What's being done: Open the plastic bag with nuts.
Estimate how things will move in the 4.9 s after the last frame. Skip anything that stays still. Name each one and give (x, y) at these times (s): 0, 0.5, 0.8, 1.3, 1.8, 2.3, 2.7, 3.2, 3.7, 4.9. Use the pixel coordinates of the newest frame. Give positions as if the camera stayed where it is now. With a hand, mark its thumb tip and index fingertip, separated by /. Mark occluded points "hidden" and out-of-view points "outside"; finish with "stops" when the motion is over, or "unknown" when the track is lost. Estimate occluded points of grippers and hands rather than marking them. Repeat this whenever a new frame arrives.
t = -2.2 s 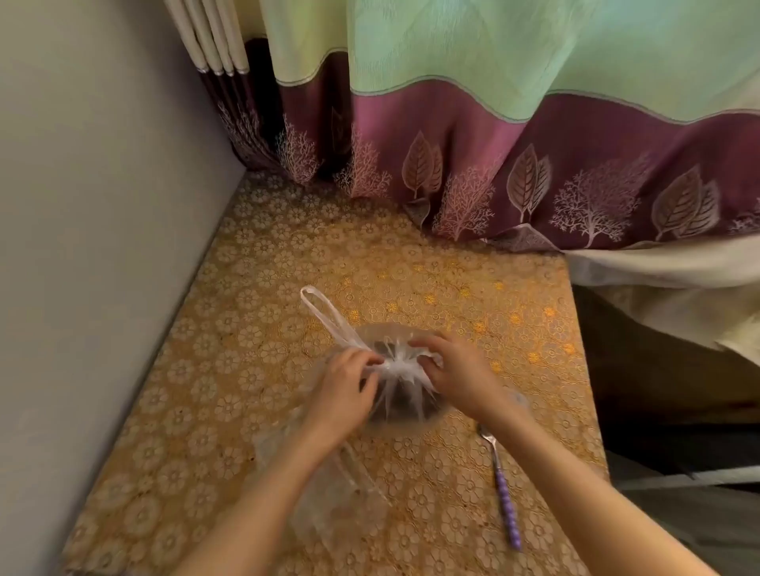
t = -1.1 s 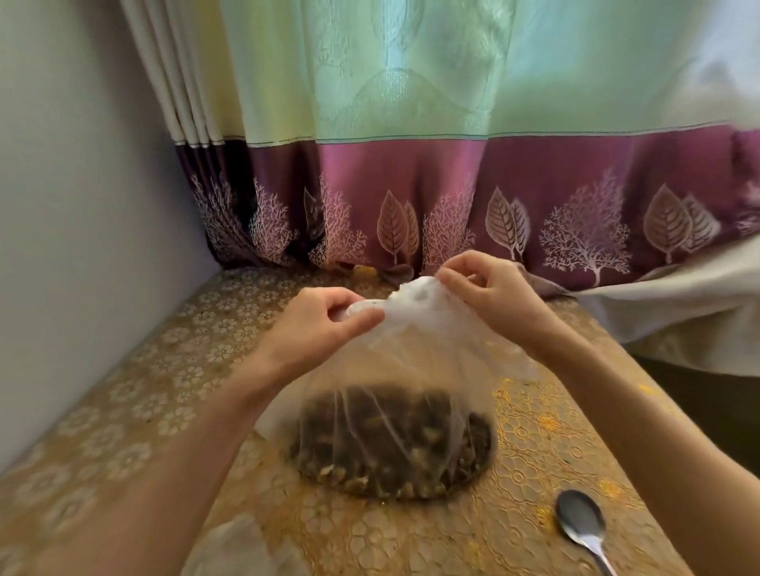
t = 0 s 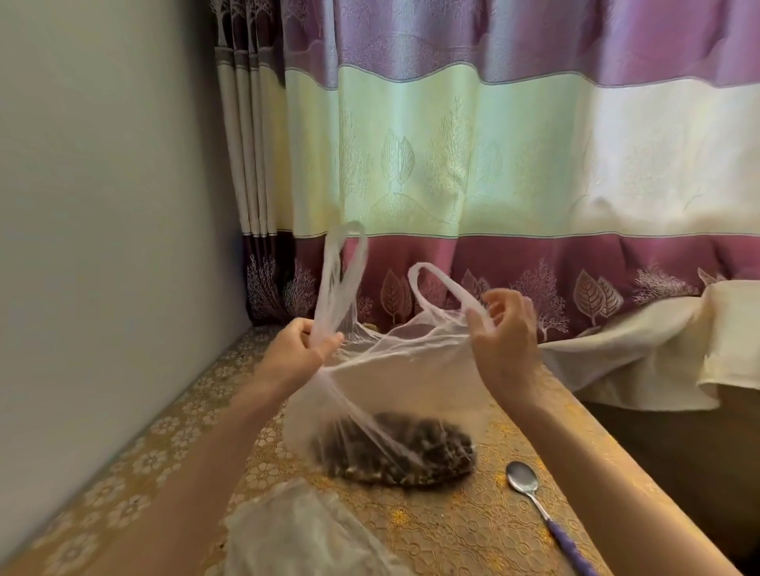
white plastic bag of nuts: (392, 410) (386, 408) (388, 431) (392, 435) (399, 443) (401, 427) (395, 436) (393, 439) stops
left hand: (340, 331)/(330, 331) (313, 330)/(317, 333) (301, 376)/(309, 380) (320, 372)/(329, 348) (360, 427)/(326, 390) (306, 384)/(326, 385) (306, 389)/(323, 400) (363, 419)/(364, 393) (338, 411)/(331, 393) (360, 401)/(357, 381)
right hand: (468, 307)/(479, 298) (392, 361)/(405, 376) (453, 384)/(453, 393) (451, 391)/(472, 388) (451, 426)/(468, 441) (487, 387)/(474, 382) (498, 392)/(503, 391) (430, 410)/(467, 388) (450, 412)/(453, 428) (417, 396)/(430, 371)

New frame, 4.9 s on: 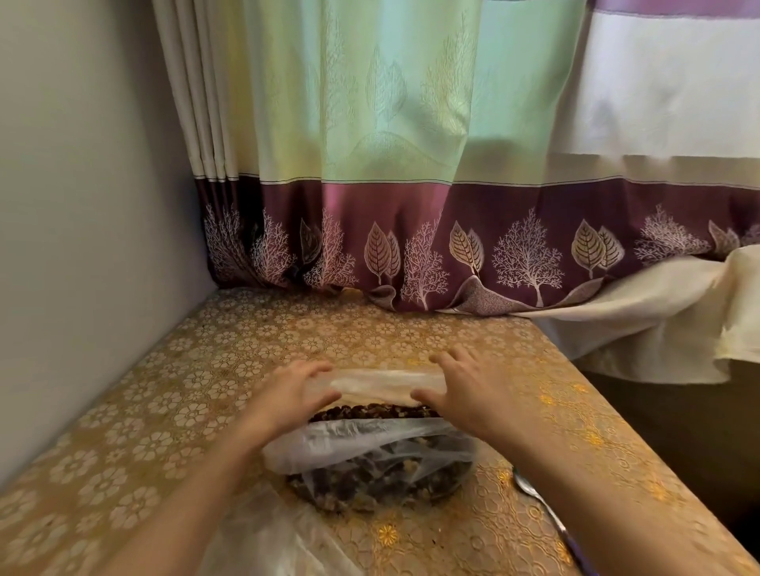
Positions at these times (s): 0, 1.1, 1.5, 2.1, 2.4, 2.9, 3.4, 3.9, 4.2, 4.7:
white plastic bag of nuts: (376, 439) (386, 450) (387, 447) (388, 447) (385, 448) (386, 436) (376, 425) (375, 433) (376, 441) (374, 417)
left hand: (340, 388)/(336, 362) (301, 391)/(301, 396) (342, 429)/(354, 409) (303, 457)/(304, 481) (300, 445)/(291, 459) (288, 447)/(289, 440) (276, 443)/(280, 431) (299, 380)/(288, 352) (306, 388)/(310, 384) (291, 355)/(306, 365)
right hand: (409, 383)/(425, 351) (442, 377)/(450, 401) (454, 427)/(440, 413) (469, 458)/(467, 467) (468, 429)/(480, 466) (492, 441)/(483, 443) (486, 436)/(480, 430) (458, 382)/(467, 361) (458, 396)/(456, 413) (449, 356)/(451, 373)

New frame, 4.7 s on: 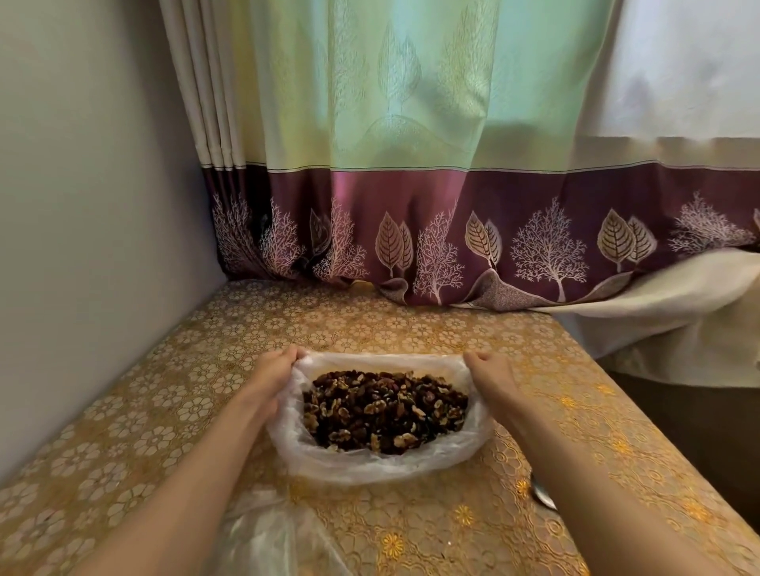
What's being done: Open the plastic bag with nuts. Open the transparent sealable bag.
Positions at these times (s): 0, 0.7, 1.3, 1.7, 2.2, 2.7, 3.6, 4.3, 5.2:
transparent sealable bag: (279, 540) (279, 540) (246, 564) (215, 522) (151, 412) (326, 434) (341, 429) (321, 423) (319, 428)
transparent sealable bag: hidden outside (194, 498) outside (172, 494) (192, 514) stops
left hand: (297, 349)/(312, 360) (276, 516)/(275, 458) (190, 449)/(177, 413) (142, 444)/(137, 407) (96, 433)/(75, 408) (282, 440)/(290, 410) (304, 426)/(303, 424) (375, 470)/(344, 484) (351, 480)/(367, 493)
right hand: (462, 354)/(464, 372) (324, 549)/(313, 501) (195, 523)/(209, 460) (146, 553)/(162, 481) (177, 497)/(154, 477) (375, 398)/(349, 412) (389, 466)/(387, 478) (350, 498)/(376, 515) (361, 492)/(366, 533)

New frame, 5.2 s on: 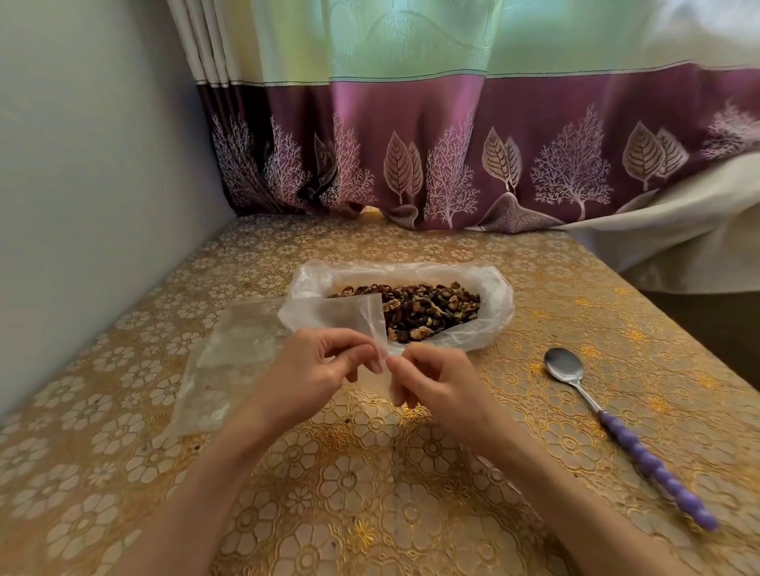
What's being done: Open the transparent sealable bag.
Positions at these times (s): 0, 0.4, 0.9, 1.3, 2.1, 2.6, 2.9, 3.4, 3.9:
transparent sealable bag: (338, 327) (347, 331) (351, 328) (352, 325) (362, 344) (358, 334) (374, 330) (384, 338) (378, 340)
left hand: (373, 350)/(389, 359) (385, 363)/(384, 377) (388, 352)/(387, 366) (388, 346)/(388, 363) (390, 353)/(389, 379) (394, 335)/(396, 362) (394, 337)/(392, 361) (393, 336)/(357, 266) (337, 320)/(346, 300)
right hand: (383, 360)/(390, 390) (376, 376)/(382, 395) (388, 358)/(388, 382) (387, 356)/(385, 379) (388, 359)/(404, 388) (390, 346)/(395, 375) (421, 328)/(424, 360) (443, 330)/(435, 328) (445, 328)/(457, 331)

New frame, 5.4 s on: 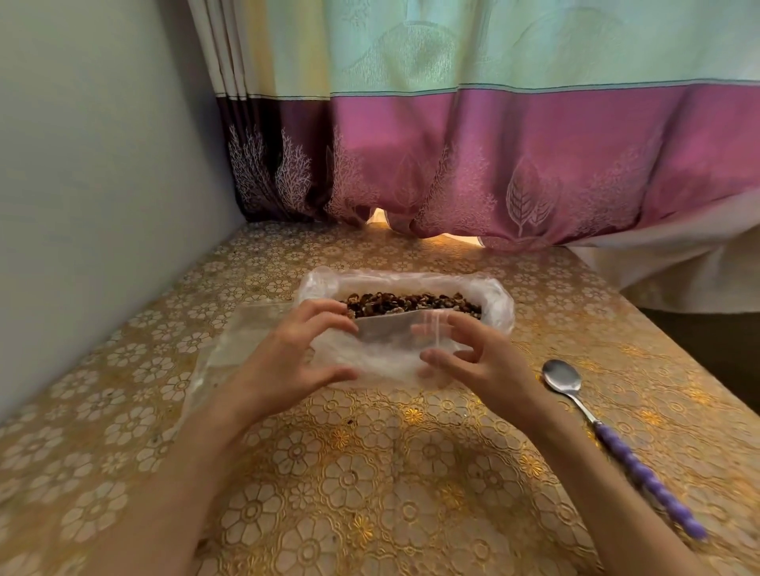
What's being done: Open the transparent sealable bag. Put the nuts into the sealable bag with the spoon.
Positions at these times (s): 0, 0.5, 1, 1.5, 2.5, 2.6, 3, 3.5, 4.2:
transparent sealable bag: (389, 348) (387, 350) (390, 341) (421, 348) (379, 336) (361, 323) (341, 311) (356, 324) (359, 330)
metal spoon with purple handle: (606, 433) (606, 433) (606, 433) (597, 402) (581, 338) (545, 316) (503, 272) (498, 279) (491, 286)
left hand: (362, 374)/(364, 333) (356, 359)/(349, 331) (399, 376)/(387, 286) (460, 389)/(439, 321) (414, 335)/(378, 291) (398, 321)/(365, 281) (366, 310)/(335, 263) (382, 340)/(359, 292) (388, 343)/(357, 299)
right hand: (422, 356)/(417, 323) (429, 356)/(422, 315) (414, 357)/(412, 334) (455, 362)/(445, 338) (582, 349)/(579, 345) (554, 329)/(542, 316) (516, 254)/(508, 272) (517, 251)/(502, 273) (521, 265)/(498, 289)

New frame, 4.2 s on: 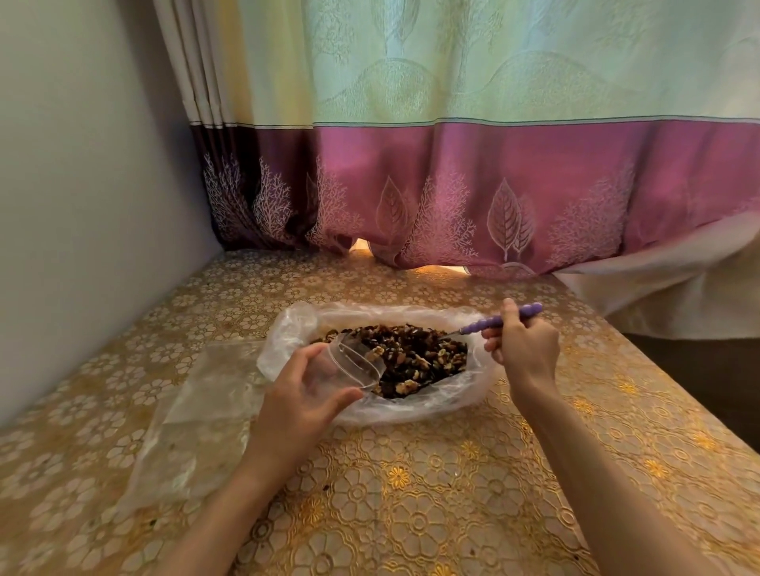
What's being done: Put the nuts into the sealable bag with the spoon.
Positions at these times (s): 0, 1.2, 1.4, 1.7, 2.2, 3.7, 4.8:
transparent sealable bag: (335, 378) (303, 375) (308, 373) (311, 375) stops
metal spoon with purple handle: (477, 325) (381, 307) (435, 291) (468, 309) (461, 331) (394, 298) (451, 329)
left hand: (366, 395)/(334, 341) (330, 358)/(319, 351) (335, 363)/(320, 349) (342, 366)/(324, 347) (343, 365)/(326, 351) (335, 365)/(320, 356) (338, 365)/(318, 350)
right hand: (508, 300)/(485, 328) (424, 280)/(403, 304) (477, 267)/(454, 289) (483, 287)/(472, 307) (486, 304)/(465, 331) (432, 272)/(407, 290) (482, 310)/(463, 329)

